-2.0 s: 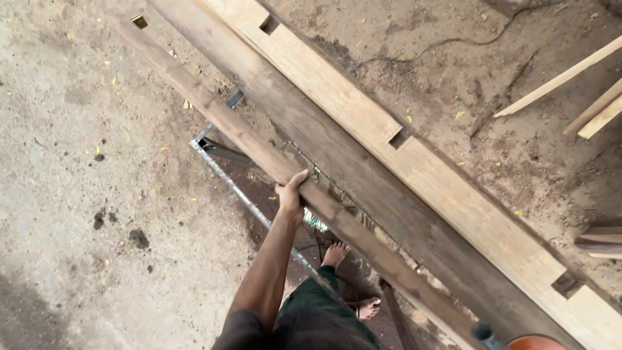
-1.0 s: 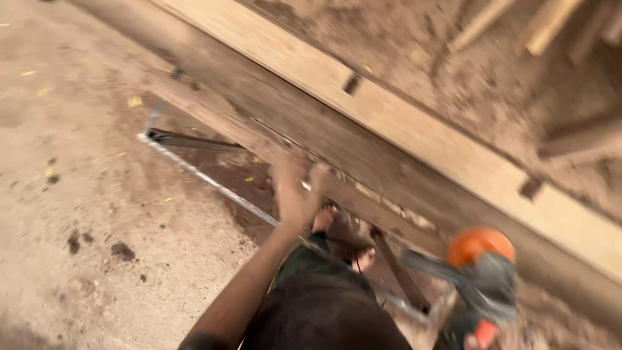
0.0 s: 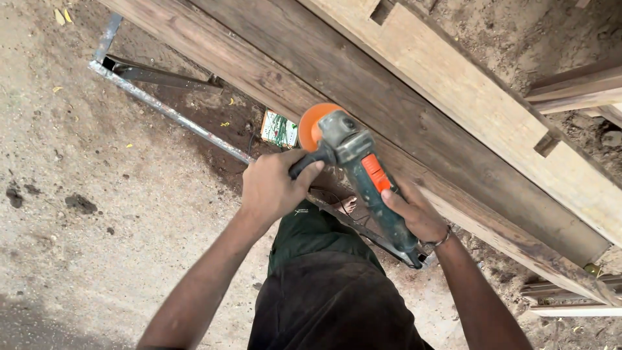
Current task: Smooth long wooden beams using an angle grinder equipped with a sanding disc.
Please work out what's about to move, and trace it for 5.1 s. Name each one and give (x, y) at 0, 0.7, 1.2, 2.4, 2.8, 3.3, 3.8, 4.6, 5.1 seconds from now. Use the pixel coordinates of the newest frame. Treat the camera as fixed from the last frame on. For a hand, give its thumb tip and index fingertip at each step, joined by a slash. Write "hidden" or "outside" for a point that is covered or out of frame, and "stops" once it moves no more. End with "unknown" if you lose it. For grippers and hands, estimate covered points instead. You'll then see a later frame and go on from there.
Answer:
angle grinder with orange sanding disc: (364, 170) (463, 242) (429, 203) (500, 284) (481, 261) (452, 239) (475, 276) (499, 311) (455, 271)
left hand: (324, 167)/(313, 163) (438, 228)/(423, 220) (386, 186)/(375, 178) (474, 263)/(462, 258) (459, 243)/(449, 232) (420, 222)/(410, 211) (451, 257)/(441, 246) (484, 285)/(472, 281) (441, 260)/(434, 249)
right hand: (385, 197)/(376, 171) (477, 265)/(457, 244) (455, 234)/(437, 200) (511, 323)/(499, 291) (496, 294)/(481, 261) (469, 273)/(459, 240) (487, 312)/(479, 280) (506, 348)/(499, 317) (466, 307)/(457, 276)

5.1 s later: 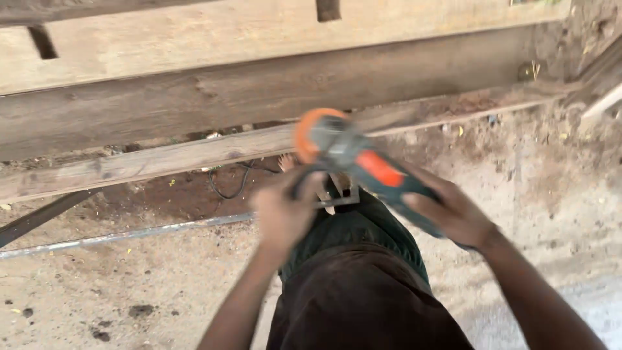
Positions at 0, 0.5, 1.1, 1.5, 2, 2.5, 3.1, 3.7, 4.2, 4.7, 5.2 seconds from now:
angle grinder with orange sanding disc: (369, 167) (470, 168) (521, 175) (573, 172) (559, 183) (460, 163) (545, 180) (596, 199) (567, 204) (582, 218) (360, 172)
left hand: (324, 173)/(316, 165) (418, 175)/(406, 168) (474, 175)/(462, 166) (523, 165)/(506, 159) (520, 172)/(505, 167) (416, 174)/(401, 167) (497, 173)/(482, 163) (542, 188)/(526, 181) (522, 194)/(510, 185) (552, 209)/(539, 189) (296, 227)/(272, 210)
right hand: (411, 198)/(399, 162) (514, 202)/(498, 162) (560, 212)/(544, 179) (607, 212)/(593, 176) (590, 217)/(569, 186) (505, 200)/(487, 167) (584, 218)/(579, 185) outside/(619, 207) (595, 247)/(575, 216) (569, 266)/(573, 242) (401, 204)/(402, 169)

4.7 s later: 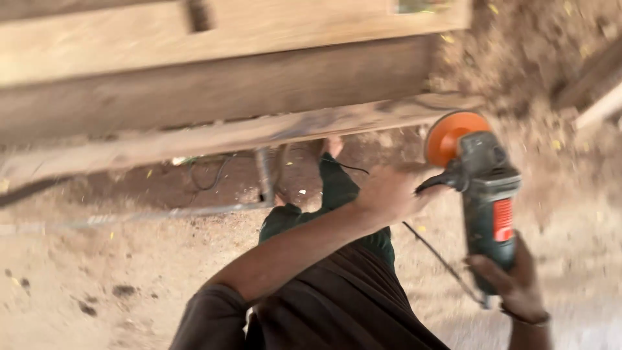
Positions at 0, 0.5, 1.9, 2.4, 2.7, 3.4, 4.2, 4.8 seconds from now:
angle grinder with orange sanding disc: (486, 204) (206, 138) outside outside outside outside outside outside
left hand: (446, 192)/(441, 172) (114, 192)/(96, 174) outside outside outside outside outside outside
right hand: (478, 256)/(488, 232) (282, 181)/(285, 144) outside outside outside outside outside outside/(27, 137)

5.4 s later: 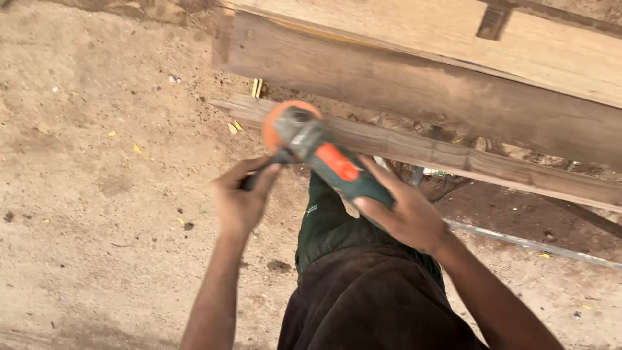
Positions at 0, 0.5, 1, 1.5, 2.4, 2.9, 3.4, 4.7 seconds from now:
angle grinder with orange sanding disc: (328, 160) (427, 177) (531, 209) (599, 236) (388, 163) (477, 188) (538, 212) (603, 217)
left hand: (279, 170)/(273, 160) (373, 174)/(363, 163) (480, 197)/(468, 184) (558, 212)/(547, 199) (330, 163)/(318, 151) (422, 184)/(411, 172) (487, 203)/(472, 191) (561, 207)/(556, 193)
right hand: (363, 204)/(369, 159) (453, 226)/(462, 180) (544, 264)/(553, 221) (608, 281)/(611, 241) (417, 211)/(422, 161) (506, 241)/(516, 195) (561, 267)/(572, 225) (607, 272)/(616, 234)

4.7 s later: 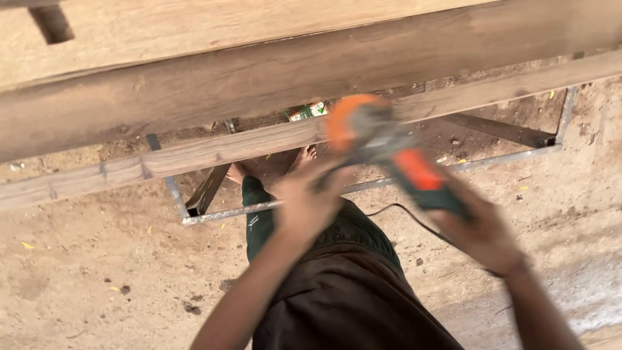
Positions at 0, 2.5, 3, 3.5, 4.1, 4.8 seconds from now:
angle grinder with orange sanding disc: (406, 165) (427, 244) (395, 255) (400, 262) (387, 195) (219, 164)
long narrow wooden plank with tenon ends: (413, 107) hidden hidden hidden (322, 79) (298, 107)
right hand: (435, 219)/(439, 174) (396, 275)/(408, 246) (368, 285)/(383, 253) (371, 290)/(386, 259) (371, 228)/(379, 201) (243, 171)/(249, 149)

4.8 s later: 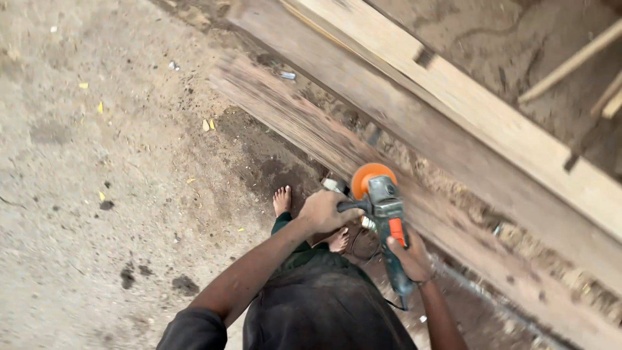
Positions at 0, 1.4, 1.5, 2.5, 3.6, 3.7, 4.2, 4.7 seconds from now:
angle grinder with orange sanding disc: (390, 224) (282, 123) (288, 124) (291, 129) (331, 184) (310, 169) (269, 150) (294, 153)
left hand: (360, 215)/(348, 208) (249, 119)/(246, 122) (253, 120)/(250, 123) (256, 123)/(253, 125) (297, 172)/(292, 168) (277, 160)/(274, 157) (234, 150)/(232, 150) (254, 152)/(250, 153)
right hand: (391, 239)/(392, 227) (298, 133)/(306, 119) (304, 137)/(313, 123) (304, 141)/(315, 127) (348, 207)/(352, 195) (329, 191)/(336, 176) (288, 167)/(296, 152) (314, 183)/(329, 159)

